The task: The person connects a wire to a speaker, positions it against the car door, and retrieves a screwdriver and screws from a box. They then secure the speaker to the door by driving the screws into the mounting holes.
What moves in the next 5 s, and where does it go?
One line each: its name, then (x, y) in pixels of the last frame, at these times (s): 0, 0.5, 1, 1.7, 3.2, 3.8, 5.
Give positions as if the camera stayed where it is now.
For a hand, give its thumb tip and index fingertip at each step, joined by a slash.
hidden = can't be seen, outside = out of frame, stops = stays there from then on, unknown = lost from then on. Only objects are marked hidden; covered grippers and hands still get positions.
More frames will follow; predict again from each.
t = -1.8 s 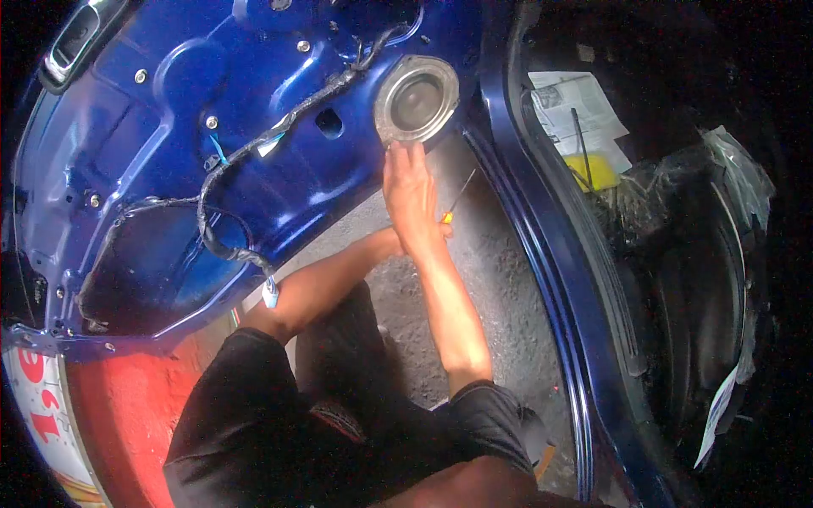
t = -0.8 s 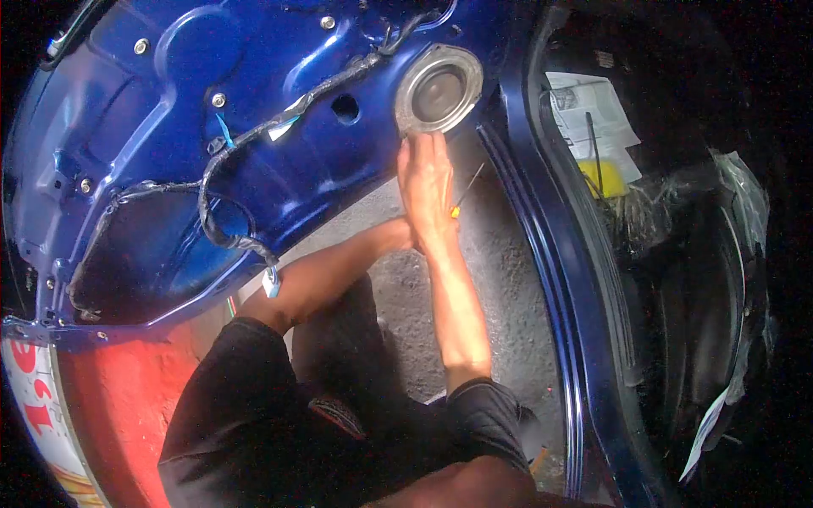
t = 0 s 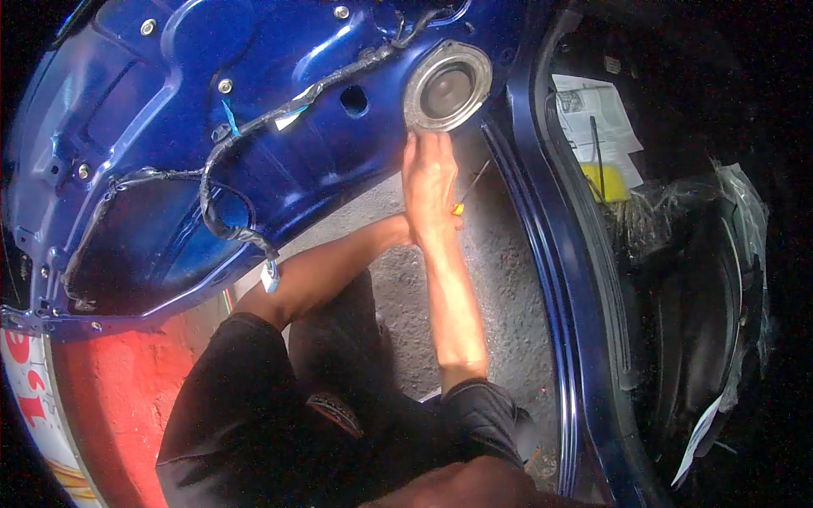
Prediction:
yellow-handled screwdriver: (461, 204) (462, 206) (461, 203) (418, 245) (410, 217) (420, 218) (420, 215)
left hand: (466, 221)/(455, 230) (465, 223)/(452, 231) (463, 220)/(454, 224) (415, 255)/(388, 253) (399, 237)/(387, 239) (415, 234)/(392, 241) (414, 230)/(390, 237)
right hand: (413, 138)/(417, 129) (413, 135)/(416, 130) (410, 141)/(422, 136) (474, 209)/(477, 215) (500, 108)/(503, 104) (494, 109)/(499, 100) (493, 105)/(496, 102)

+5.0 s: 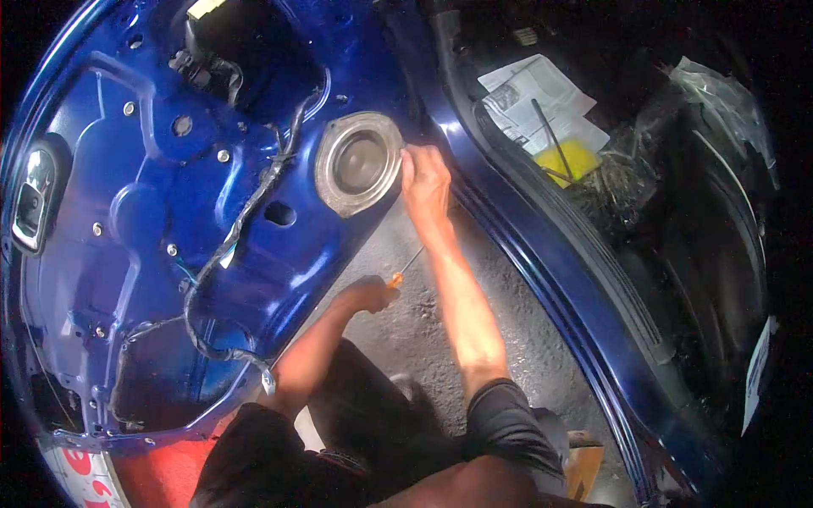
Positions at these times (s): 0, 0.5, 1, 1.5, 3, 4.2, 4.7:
yellow-handled screwdriver: (400, 276) (405, 255) (439, 322) hidden (438, 335) stops
left hand: (397, 293)/(379, 307) (403, 273)/(395, 255) (442, 336)/(430, 334) (411, 187)/(412, 123) (415, 232)/(413, 218) (399, 236)/(397, 220) (396, 231)/(395, 218)
right hand: (408, 153)/(409, 149) (408, 151)/(410, 149) (410, 154)/(414, 152) (425, 158)/(430, 158) (338, 133)/(344, 125) (331, 135)/(331, 126) (336, 138)/(336, 130)

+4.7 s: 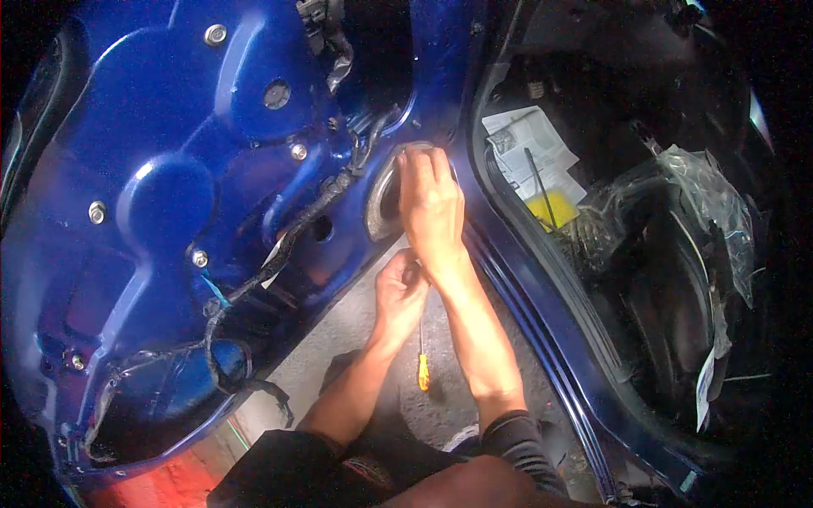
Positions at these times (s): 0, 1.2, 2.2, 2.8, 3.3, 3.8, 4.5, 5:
yellow-handled screwdriver: (423, 357) (430, 355) (530, 351) (547, 333) (546, 279) (536, 274) (549, 262) (543, 260)
small silver screw: hidden hidden (451, 254) (477, 209) (418, 156) (409, 153) stops
left hand: (430, 262)/(428, 249) (430, 259)/(440, 256) (442, 248)/(450, 244) (441, 244)/(451, 239) (421, 169)/(439, 164) (414, 168)/(433, 161) (417, 163)/(431, 158) (409, 152)/(423, 153)
right hand: (408, 164)/(411, 156) (425, 367)/(435, 362) (532, 374)/(537, 367) (543, 367)/(548, 351) (558, 324)/(574, 295) (554, 319)/(567, 291) (584, 315)/(591, 288) (580, 319)/(589, 296)

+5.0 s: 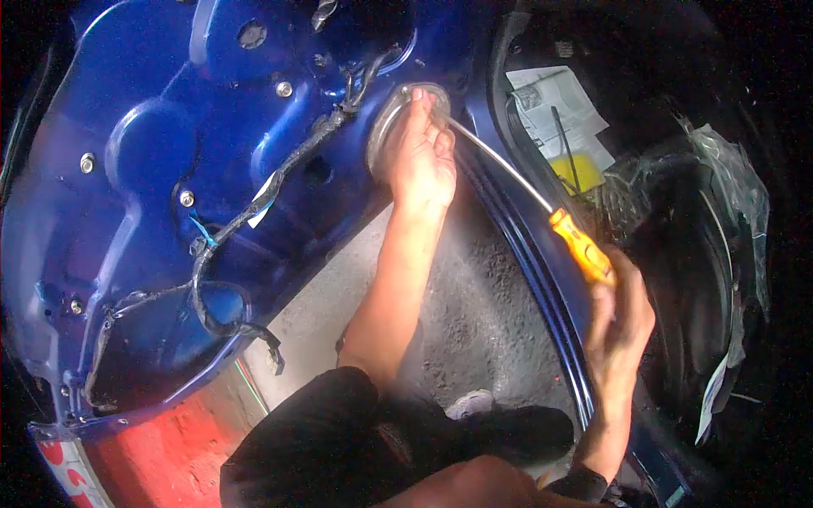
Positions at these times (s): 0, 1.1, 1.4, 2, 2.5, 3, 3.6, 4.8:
yellow-handled screwdriver: (553, 212) (559, 204) (563, 197) (550, 206) (594, 243) (520, 273) (513, 259) (514, 263)
left hand: (409, 91)/(427, 93) (426, 93)/(451, 97) (424, 94)/(451, 96) (413, 188)/(425, 196) (408, 174)/(413, 178) (407, 178)/(407, 187) (390, 176)/(398, 186) (413, 221)/(413, 208)
right hand: (592, 288)/(605, 264) (616, 278)/(624, 255) (614, 274)/(633, 249) (579, 296)/(618, 250) (603, 303)/(615, 286) (545, 304)/(540, 308) (531, 291)/(534, 287) (527, 298)/(535, 288)

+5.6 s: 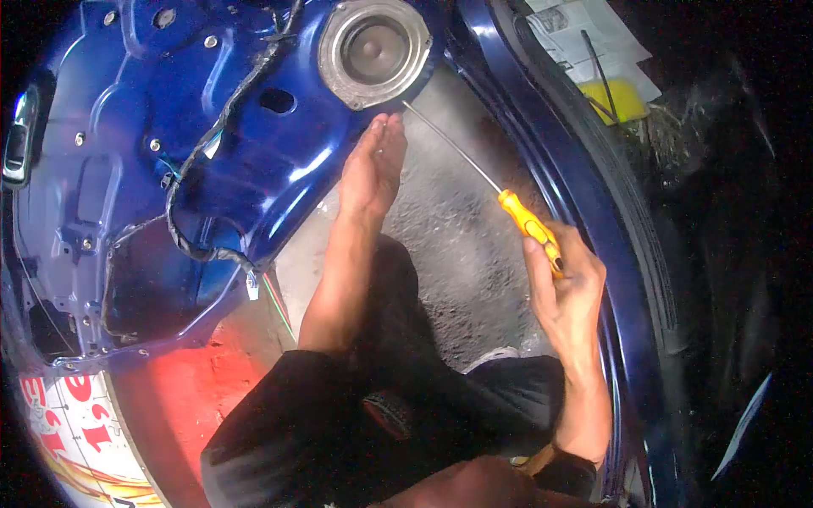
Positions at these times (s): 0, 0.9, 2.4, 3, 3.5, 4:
yellow-handled screwdriver: (499, 192) (498, 214) (453, 199) (449, 203) (478, 199) (473, 204)
small silver screw: hidden (367, 121) (331, 106) (332, 108) (349, 107) (349, 108)
left hand: (375, 123)/(382, 115) (357, 122)/(370, 112) (357, 114)/(368, 106) (361, 111)/(369, 109) (359, 111)/(372, 110) (364, 113)/(375, 113)
right hand: (533, 242)/(544, 229) (538, 263)/(552, 240) (485, 251)/(502, 225) (486, 287)/(516, 235) (532, 269)/(541, 258) (507, 281)/(536, 244)

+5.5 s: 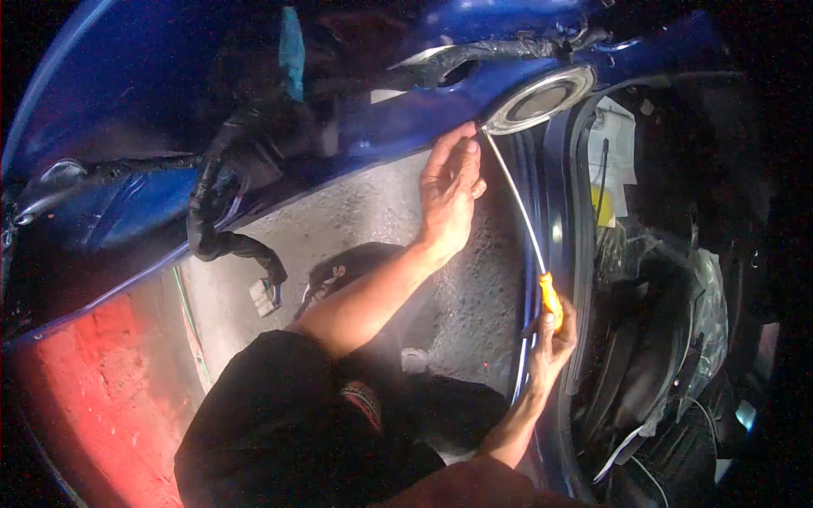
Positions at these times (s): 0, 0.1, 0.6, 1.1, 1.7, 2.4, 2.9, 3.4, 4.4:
yellow-handled screwdriver: (541, 268) (538, 266) (538, 273) (543, 282) (538, 280) (544, 283) (614, 320) (617, 350) (591, 297)
left hand: (472, 146)/(472, 129) (475, 147)/(474, 126) (474, 150)/(483, 144) (504, 162)/(512, 171) (510, 155)/(508, 164) (489, 152)/(497, 159) (505, 141)/(515, 140) (554, 114)/(557, 109) (562, 149)/(565, 148)
right hand: (547, 310)/(553, 295) (546, 307)/(549, 294) (542, 318)/(551, 307) (581, 345)/(554, 332) (531, 344)/(568, 325) (550, 339)/(572, 321) (605, 343)/(600, 330) (606, 368)/(604, 354) (595, 340)/(594, 326)

